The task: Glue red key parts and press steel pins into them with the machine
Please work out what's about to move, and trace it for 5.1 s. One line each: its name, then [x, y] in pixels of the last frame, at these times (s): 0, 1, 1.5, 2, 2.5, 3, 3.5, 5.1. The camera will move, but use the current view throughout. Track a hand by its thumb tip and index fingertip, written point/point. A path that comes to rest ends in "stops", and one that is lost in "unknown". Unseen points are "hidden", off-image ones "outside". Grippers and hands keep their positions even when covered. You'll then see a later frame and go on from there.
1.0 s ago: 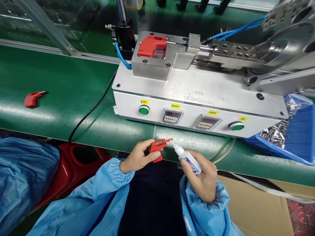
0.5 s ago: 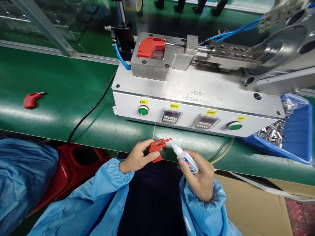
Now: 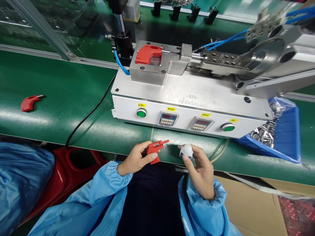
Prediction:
white glue bottle: [186, 152] [195, 154] stops
red plastic key part: [148, 53] [148, 53] [148, 53] [148, 53] [148, 53] [152, 50] [196, 52] [201, 96]
red plastic key part: [155, 150] [152, 149] [154, 148] [159, 144] [159, 144] [160, 144] [159, 142] [160, 52]
steel pin: hidden hidden outside [189, 36] hidden hidden hidden hidden
left hand: [159, 152]/[160, 150] [156, 152]/[155, 147] [158, 151]/[158, 148] [163, 147]/[160, 145] [162, 146]/[159, 145] [162, 147]/[157, 147] [161, 146]/[157, 143] [152, 56]/[150, 62]

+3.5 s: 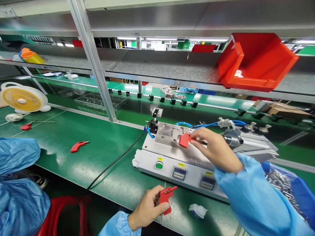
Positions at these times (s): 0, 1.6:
red plastic key part: [185, 140] [193, 158]
red plastic key part: [165, 197] [167, 131]
left hand: [168, 201]/[163, 200] [164, 133]/[162, 134]

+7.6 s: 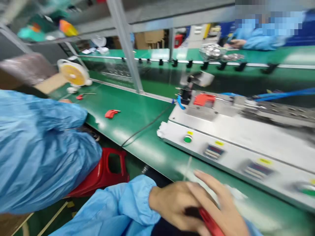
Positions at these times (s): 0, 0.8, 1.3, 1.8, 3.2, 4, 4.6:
white glue bottle: [236, 194] [236, 194] [236, 194] [239, 205] [231, 196] [239, 202] [239, 202]
red plastic key part: [211, 223] [207, 207] [188, 176] [186, 176] [185, 178] [185, 182] [188, 182]
left hand: outside/[210, 222] [205, 212]/[191, 210] [192, 178]/[188, 177] [191, 177]/[187, 178] [188, 179]/[187, 179] [190, 183]/[186, 180] [192, 181]/[190, 182]
right hand: [198, 224]/[187, 184] [220, 210]/[220, 225] [232, 202]/[243, 191] [228, 201]/[227, 197] [226, 199]/[226, 191] outside outside

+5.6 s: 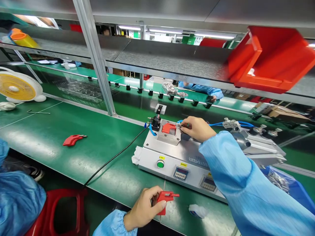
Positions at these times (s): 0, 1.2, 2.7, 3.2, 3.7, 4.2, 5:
red plastic key part: [168, 128] [168, 128] [175, 117] [191, 152] [195, 153] stops
red plastic key part: [164, 199] [163, 200] [163, 200] [158, 194] [154, 177] [170, 127] [172, 128]
left hand: [165, 200]/[162, 202] [165, 200]/[162, 202] [165, 200]/[163, 197] [162, 195]/[161, 186] [161, 175]/[157, 170] [172, 120]/[172, 123] [173, 128]/[169, 126]
right hand: [182, 127]/[180, 128] [184, 126]/[180, 128] [179, 119]/[177, 119] [199, 152]/[196, 152] [205, 153]/[201, 151] [205, 154]/[199, 152] [205, 154]/[198, 152]

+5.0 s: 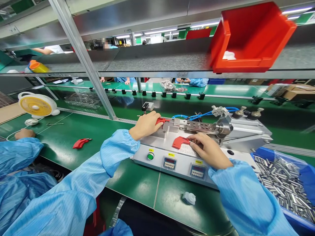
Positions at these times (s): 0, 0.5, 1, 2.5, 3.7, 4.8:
red plastic key part: [180, 142] [180, 142] [179, 143] [185, 143] [149, 191] [149, 192]
red plastic key part: [160, 121] [159, 122] [156, 124] stops
left hand: [160, 121]/[158, 120] [157, 121]/[156, 122] [151, 129]/[151, 129] [180, 144]/[182, 141] [151, 179]/[158, 175] [153, 180]/[158, 170]
right hand: [191, 141]/[186, 140] [191, 141]/[186, 140] [206, 150]/[200, 144] [214, 183]/[214, 194] [207, 179]/[210, 190] [207, 179]/[210, 190]

